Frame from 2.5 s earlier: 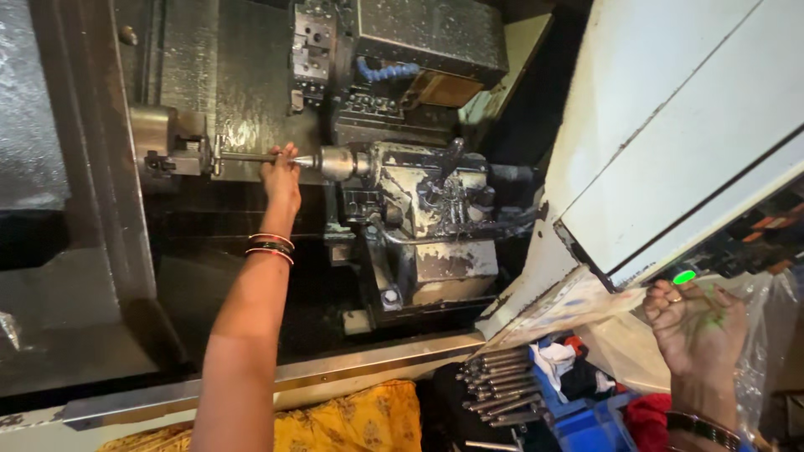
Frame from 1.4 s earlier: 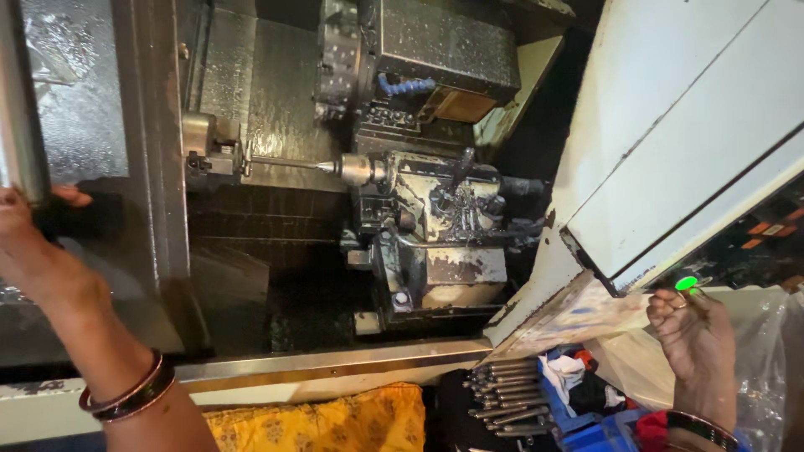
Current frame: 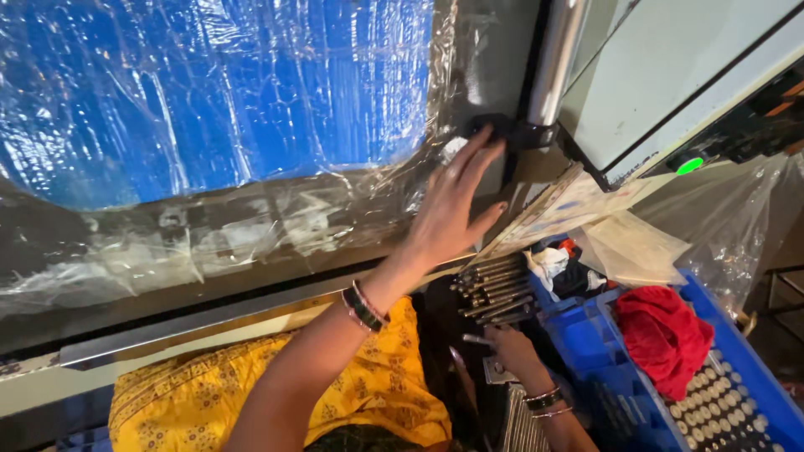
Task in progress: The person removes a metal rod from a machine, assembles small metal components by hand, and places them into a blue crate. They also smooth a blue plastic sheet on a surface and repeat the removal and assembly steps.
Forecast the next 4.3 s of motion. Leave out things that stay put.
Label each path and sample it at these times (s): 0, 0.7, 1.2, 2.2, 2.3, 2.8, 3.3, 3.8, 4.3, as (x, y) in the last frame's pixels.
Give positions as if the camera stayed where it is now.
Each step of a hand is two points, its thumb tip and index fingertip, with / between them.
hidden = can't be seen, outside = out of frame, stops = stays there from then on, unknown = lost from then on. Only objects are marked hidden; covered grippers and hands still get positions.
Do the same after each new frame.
sliding machine door with blue window: (239, 138) (263, 190) stops
shiny machined metal rod: (479, 339) (498, 323) (490, 318) (494, 364) (472, 358) (465, 344) (439, 345) (497, 360) (501, 359)
bunch of small metal snap gauges: hidden hidden hidden (434, 372) (435, 372) (441, 354) (434, 366) (434, 369) (427, 371)
left hand: (498, 211)/(491, 152) (494, 330)/(484, 324) (481, 334)/(482, 347) (443, 351)/(455, 366) (443, 348)/(453, 371) (436, 344)/(446, 352) (436, 344)/(442, 357) (435, 332)/(435, 348) (432, 342)/(436, 351)
right hand: (491, 347)/(483, 329) (496, 323)/(494, 319) (496, 316)/(486, 311) (488, 380)/(494, 366) (473, 375)/(476, 361) (446, 370)/(462, 335) (425, 369)/(433, 337) (485, 374)/(490, 371) (486, 379)/(502, 368)

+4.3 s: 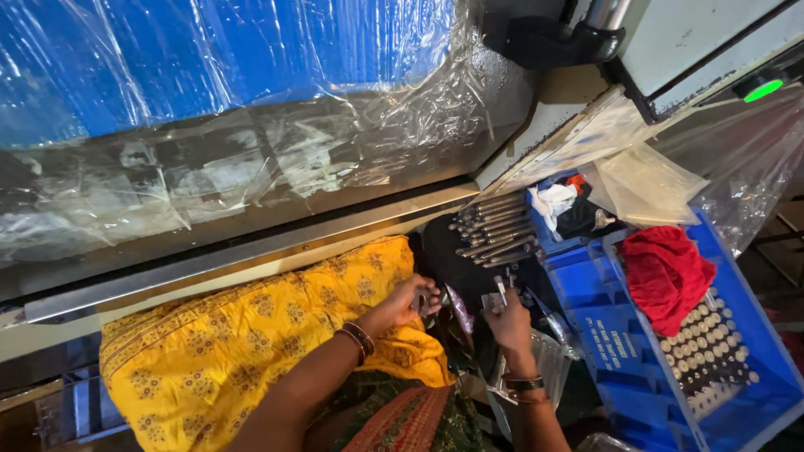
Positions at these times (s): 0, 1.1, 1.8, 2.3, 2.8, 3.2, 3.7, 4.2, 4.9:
shiny machined metal rod: (501, 291) (464, 285) (486, 271) (444, 291) (440, 290) (442, 304) (445, 305) (505, 300) (443, 285)
square metal gauge plate: (492, 304) (492, 304) (492, 304) (492, 304) (492, 304) (492, 304) (492, 304) (498, 302) (429, 294)
left hand: (431, 275)/(435, 285) (444, 285)/(447, 279) (441, 286)/(450, 289) (439, 280)/(447, 292) (439, 274)/(446, 293) (440, 278)/(442, 298) (447, 273)/(448, 294) (440, 270)/(451, 280) (436, 267)/(445, 290)
right hand: (484, 310)/(501, 299) (443, 294)/(457, 294) (483, 279)/(476, 266) (422, 296)/(438, 287) (439, 290)/(430, 297) (431, 307)/(428, 305) (435, 305)/(437, 315) (500, 318)/(504, 301) (440, 299)/(446, 288)

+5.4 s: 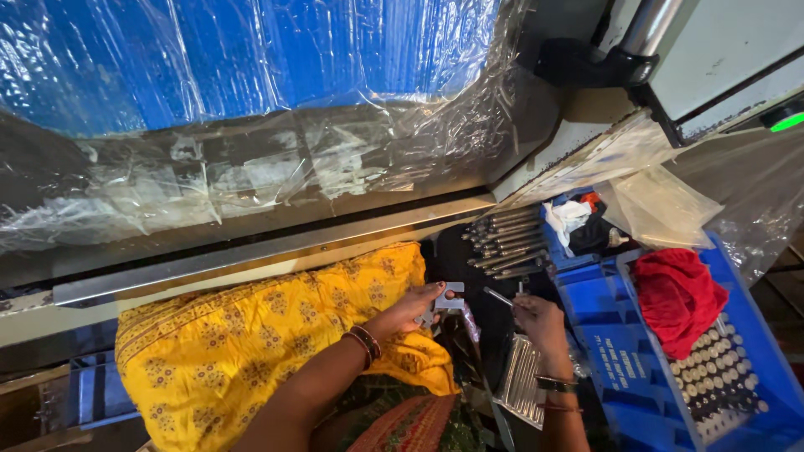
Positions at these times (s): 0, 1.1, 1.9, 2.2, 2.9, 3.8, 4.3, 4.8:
shiny machined metal rod: (500, 298) (456, 290) (447, 290) (451, 298) (459, 304) (534, 298) (699, 369) outside
square metal gauge plate: (448, 296) (434, 303) (435, 306) (435, 309) (433, 308) (514, 302) (507, 300) (507, 300)
bunch of small metal snap gauges: (430, 318) (425, 317) (426, 319) (428, 322) (433, 319) (509, 304) (534, 312) (534, 312)
left hand: (445, 280)/(454, 295) (441, 276)/(447, 288) (441, 281)/(447, 292) (447, 278)/(455, 297) (435, 266)/(446, 290) (526, 270)/(531, 298) (655, 395)/(691, 367) (628, 402)/(666, 369)
right hand: (512, 305)/(514, 296) (462, 300)/(460, 285) (455, 302)/(451, 290) (450, 305)/(446, 300) (448, 306)/(448, 294) (522, 292)/(525, 287) (686, 371)/(693, 367) outside

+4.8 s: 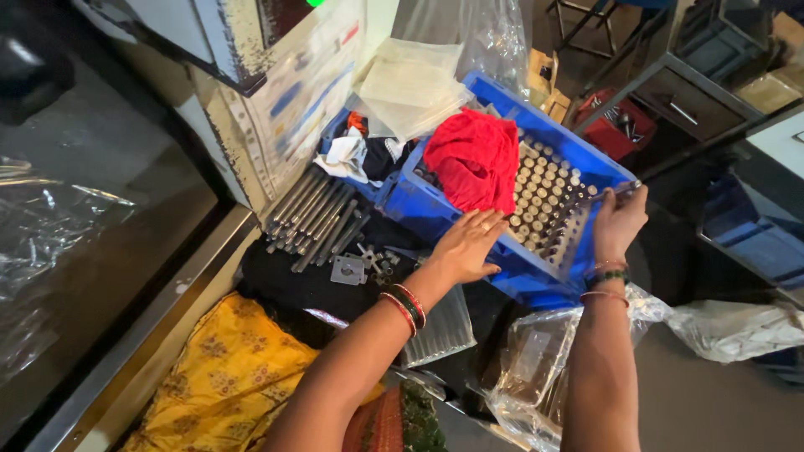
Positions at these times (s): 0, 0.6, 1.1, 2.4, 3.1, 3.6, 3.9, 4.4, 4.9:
shiny machined metal rod: (616, 191) (608, 201) (601, 183) (594, 173) hidden hidden hidden hidden hidden
square metal gauge plate: (348, 270) (348, 270) (348, 270) (348, 270) (348, 270) (338, 274) (337, 281) (371, 238) (381, 244)
left hand: (495, 270)/(503, 221) (496, 269)/(502, 226) (494, 270)/(500, 224) (491, 272)/(501, 225) (341, 266)/(344, 249) (318, 306)/(323, 299) (320, 308)/(327, 302) stops
right hand: (609, 186)/(623, 188) (602, 193)/(614, 190) (605, 172)/(606, 166) (600, 163)/(598, 149) (366, 278)/(358, 264) (346, 289)/(329, 260) (343, 296)/(327, 267) (374, 249)/(364, 225) (359, 266)/(362, 253)

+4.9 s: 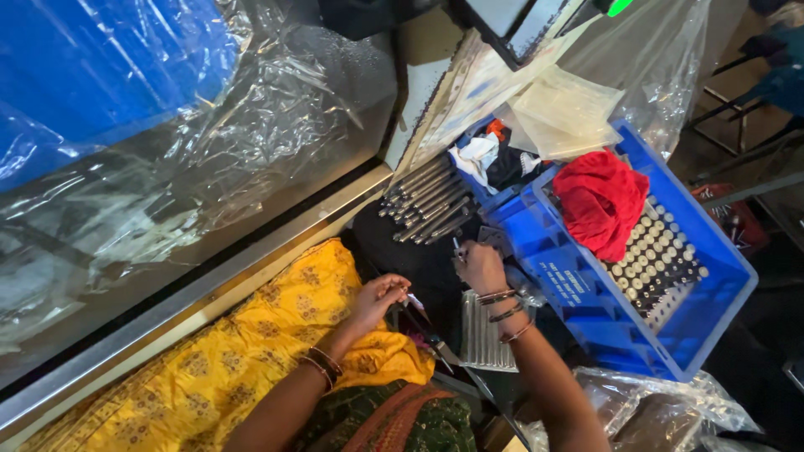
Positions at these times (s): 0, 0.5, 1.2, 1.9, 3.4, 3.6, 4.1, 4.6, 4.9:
bunch of small metal snap gauges: (460, 252) (456, 250) (426, 264) (430, 274) stops
plain steel rod blank: hidden hidden hidden hidden (445, 234) (445, 238) (473, 280) (459, 284) (459, 284)
left hand: (406, 284)/(412, 283) (398, 274)/(412, 264) (395, 275)/(409, 266) (416, 291)/(402, 274) (418, 262)/(398, 271) (401, 240)/(400, 261) (474, 232)/(466, 223) (431, 233)/(436, 218) (400, 219)/(396, 173)
right hand: (453, 259)/(459, 249) (450, 261)/(457, 245) (430, 266)/(431, 250) (433, 259)/(428, 249) (438, 257)/(441, 257) (438, 264)/(436, 260) (479, 256)/(473, 247) (554, 192)/(573, 199) (421, 159)/(446, 136)

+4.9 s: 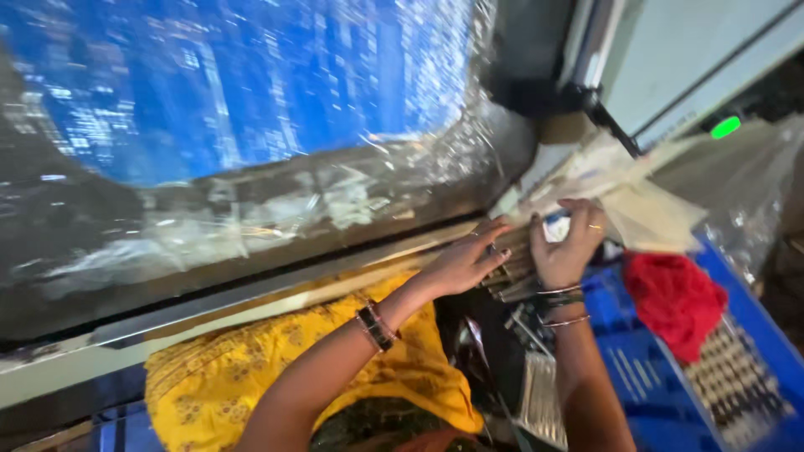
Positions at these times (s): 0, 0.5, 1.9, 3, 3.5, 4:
left hand: (509, 257)/(510, 223) (288, 64)/outside unknown
right hand: (537, 216)/(563, 202) (386, 43)/outside (395, 41)/outside (334, 77)/(344, 54) (321, 77)/(327, 51) (405, 44)/outside

